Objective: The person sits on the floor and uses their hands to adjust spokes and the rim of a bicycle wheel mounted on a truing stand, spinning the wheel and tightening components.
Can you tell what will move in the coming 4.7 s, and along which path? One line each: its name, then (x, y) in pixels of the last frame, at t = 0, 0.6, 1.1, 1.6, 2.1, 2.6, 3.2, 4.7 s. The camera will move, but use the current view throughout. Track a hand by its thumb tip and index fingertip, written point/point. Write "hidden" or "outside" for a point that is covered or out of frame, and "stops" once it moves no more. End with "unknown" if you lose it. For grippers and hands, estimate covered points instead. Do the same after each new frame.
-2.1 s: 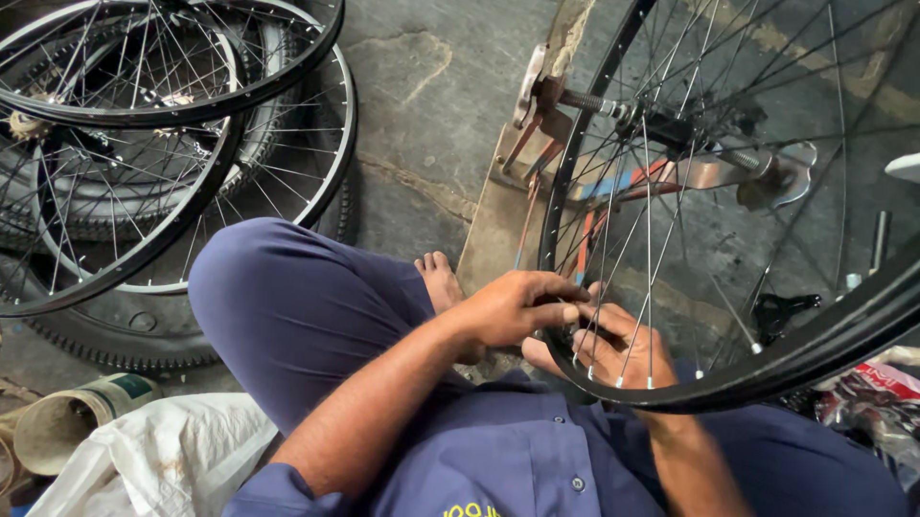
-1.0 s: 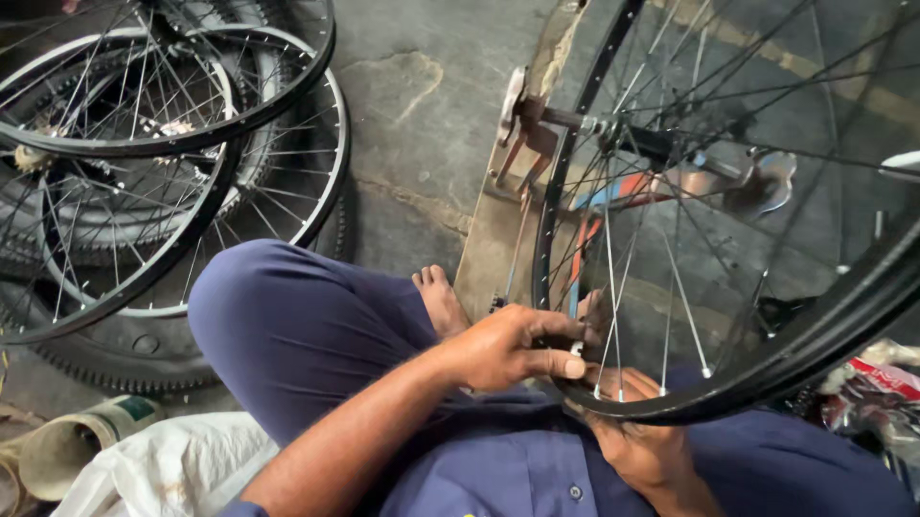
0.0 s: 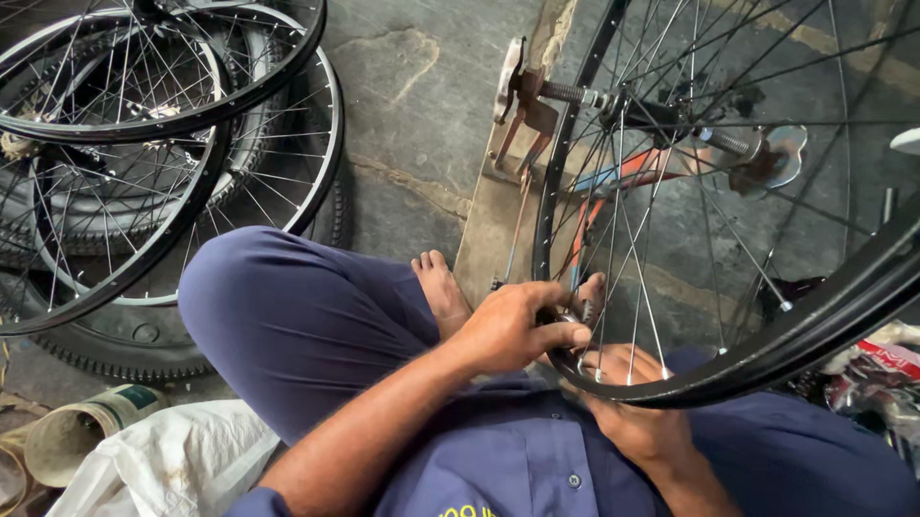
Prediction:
black spoked bicycle wheel: (651, 116) (638, 116) (631, 130) (647, 120) (639, 127) (654, 131) (634, 144) (645, 134)
small round metal spoke wrench: (566, 317) (579, 343) (571, 350) (537, 274) (561, 321) (572, 323) (558, 309) (583, 301)
left hand: (587, 340)/(578, 311) (573, 344)/(585, 329) (566, 347)/(572, 323) (557, 300)/(560, 283) (564, 338)/(554, 313) (587, 321)/(561, 300) (547, 325)/(543, 298) (545, 370)/(544, 330)
right hand: (575, 379)/(588, 364) (581, 393)/(594, 376) (575, 402)/(589, 387) (577, 392)/(593, 380) (582, 403)/(598, 386) (571, 393)/(585, 369) (566, 325)/(565, 297) (584, 314)/(587, 285)

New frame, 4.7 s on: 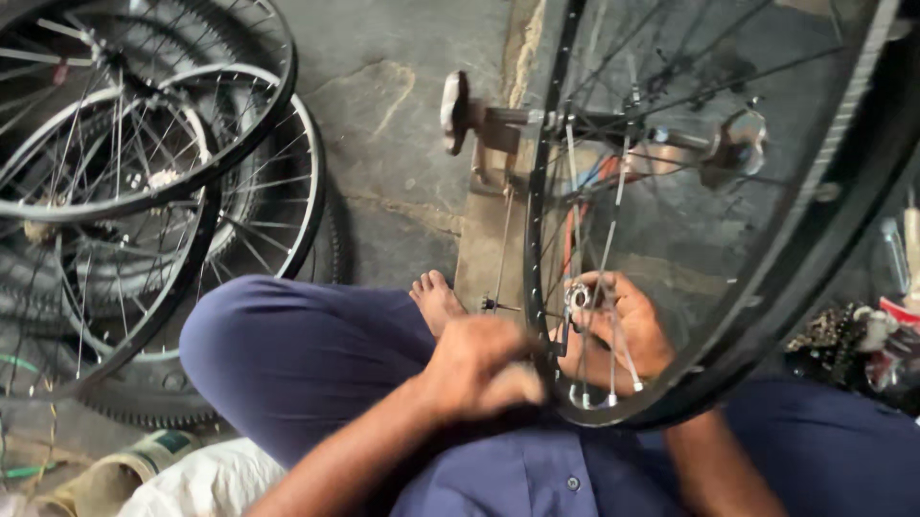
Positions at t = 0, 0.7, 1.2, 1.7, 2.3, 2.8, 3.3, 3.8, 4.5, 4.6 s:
black spoked bicycle wheel: (604, 129) (613, 121) (609, 110) (598, 121) (603, 117) (602, 117) (616, 114) stops
small round metal spoke wrench: (579, 299) (561, 318) (566, 308) (562, 323) (567, 354) (568, 339) (571, 322) (580, 320) (567, 333) (564, 334)
left hand: (542, 376)/(538, 336) (557, 305)/(557, 289) (568, 309)/(547, 285) (567, 357)/(564, 330) (559, 373)/(591, 346) (545, 280)/(538, 258) (557, 295)/(555, 276) (575, 332)/(560, 309) (568, 320)/(549, 307) (561, 302)/(549, 296)
right hand: (581, 311)/(582, 282) (561, 339)/(563, 312) (565, 353)/(568, 340) (569, 377)/(570, 366) (588, 395)/(592, 382) (573, 339)/(557, 320) (568, 321)/(563, 301) (568, 346)/(573, 323) (583, 350)/(582, 332) (583, 338)/(582, 321)

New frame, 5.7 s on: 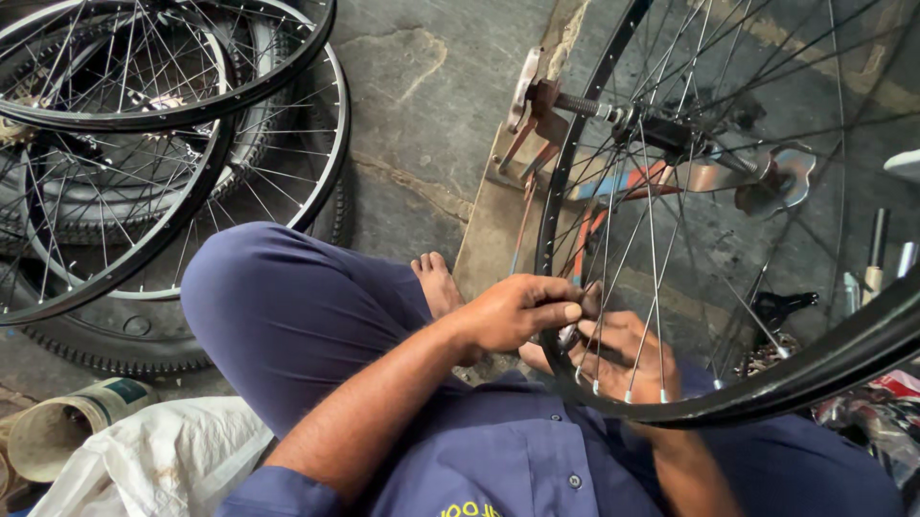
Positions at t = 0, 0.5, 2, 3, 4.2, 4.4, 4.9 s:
small round metal spoke wrench: (569, 335) (569, 330) (562, 322) (560, 318) (574, 322) (558, 301) (567, 302)
left hand: (577, 312)/(590, 314) (575, 352)/(571, 336) (563, 340)/(555, 311) (559, 325)/(559, 305) (578, 341)/(572, 312) (561, 310)/(546, 284) (550, 400)/(566, 366)
right hand: (571, 360)/(584, 330) (569, 387)/(575, 366) (583, 397)/(599, 383) (586, 396)/(587, 382) (581, 353)/(583, 330) (562, 320)/(569, 293) (565, 312)/(561, 285)

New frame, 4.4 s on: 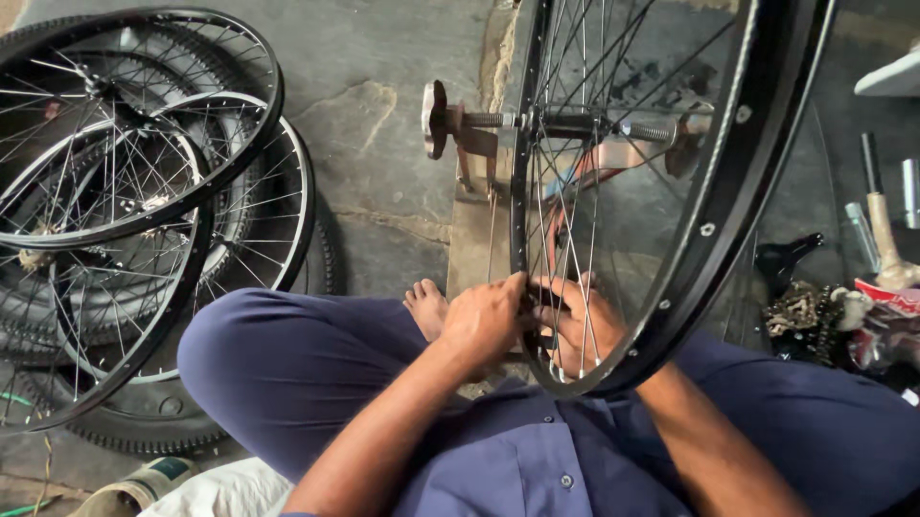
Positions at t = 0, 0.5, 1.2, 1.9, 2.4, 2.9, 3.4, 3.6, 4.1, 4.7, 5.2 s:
small round metal spoke wrench: (535, 304) (542, 304) (536, 306) (529, 308) (593, 292) (590, 296) (593, 286) (590, 284) (551, 299) (543, 317) (538, 304)
left hand: (538, 313)/(519, 292) (537, 405)/(541, 369) (529, 402)/(536, 365) (551, 414)/(545, 366) (522, 377)/(528, 342) (538, 397)/(542, 357) (546, 409)/(547, 374) (546, 412)/(547, 374) (532, 313)/(521, 282) (540, 277)/(523, 238) (541, 274)/(524, 238)
right hand: (545, 322)/(543, 295) (542, 314)/(533, 290) (548, 307)/(527, 302) (526, 348)/(520, 321) (595, 288)/(590, 268) (592, 295)/(587, 269) (587, 298)/(582, 266) (588, 296)/(585, 266) (556, 313)/(548, 285) (544, 329)/(531, 306) (524, 319)/(523, 304)

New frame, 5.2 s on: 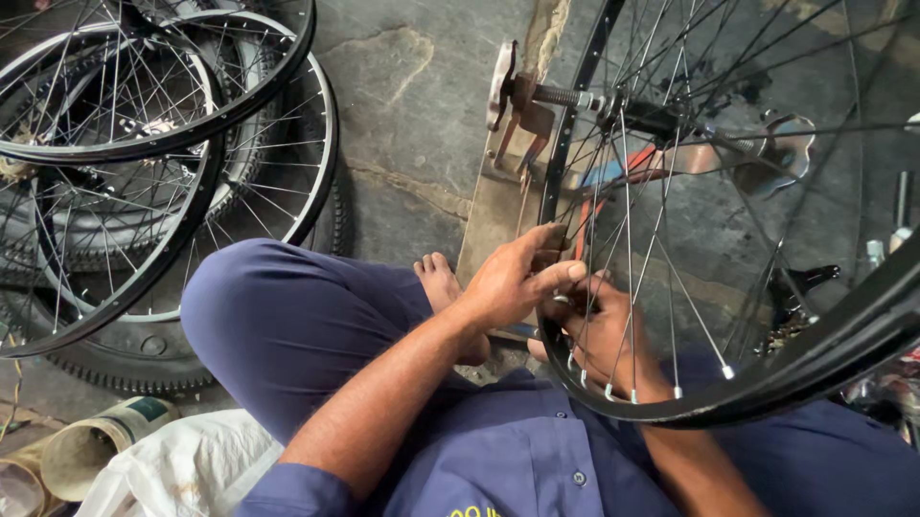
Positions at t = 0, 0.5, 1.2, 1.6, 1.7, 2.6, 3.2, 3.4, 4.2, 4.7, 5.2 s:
small round metal spoke wrench: (563, 299) (571, 294) (567, 298) (580, 303) (572, 300) (578, 308) (589, 353) (577, 341) (566, 303) (560, 315) (552, 301)
left hand: (578, 269)/(561, 228) (576, 262)/(560, 220) (576, 274)/(566, 234) (579, 282)/(568, 242) (578, 281)/(566, 239) (582, 289)/(569, 260) (598, 295)/(590, 271) (586, 288)/(577, 262) (564, 282)/(563, 263) (552, 334)/(567, 311) (558, 296)/(555, 267)
right hand: (547, 311)/(548, 296) (581, 297)/(574, 278) (561, 304)/(552, 289) (548, 308)/(563, 305) (547, 306)/(558, 309) (577, 286)/(563, 296) (610, 367)/(567, 329) (587, 355)/(558, 333) (556, 320)/(567, 288) (581, 333)/(577, 318) (571, 305)/(564, 289)

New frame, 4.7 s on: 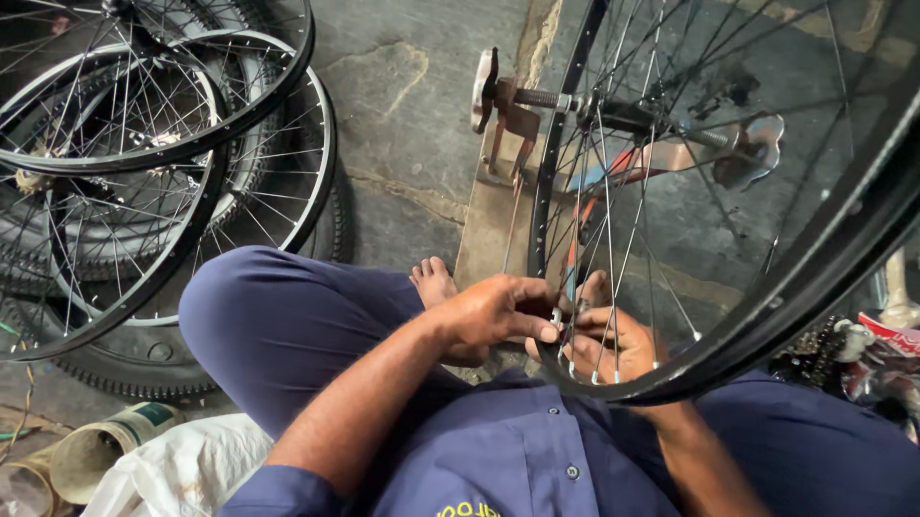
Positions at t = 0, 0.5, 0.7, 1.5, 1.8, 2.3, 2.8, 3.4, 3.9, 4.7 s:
black spoked bicycle wheel: (627, 118) (628, 125) (634, 120) (645, 128) (643, 128) (653, 128) (628, 134) (629, 135) (631, 134) (644, 133)
small round metal spoke wrench: (558, 320) (550, 306) (557, 302) (562, 300) (548, 299) (575, 290) (607, 303) (596, 315) (587, 319) (600, 329)
left hand: (549, 338)/(563, 316) (554, 301)/(551, 273) (553, 277)/(552, 266) (602, 438)/(588, 390) (607, 443)/(592, 396) (625, 437)/(616, 386) (536, 388)/(547, 350) (539, 390)/(555, 352) (542, 391)/(557, 353) (579, 433)/(574, 367)
right hand: (578, 338)/(575, 323) (569, 310)/(561, 294) (571, 303)/(562, 289) (548, 341)/(551, 313) (535, 335)/(529, 312) (575, 303)/(589, 293) (608, 305)/(609, 287) (613, 312)/(605, 308) (585, 325)/(578, 309) (590, 320)/(579, 318)

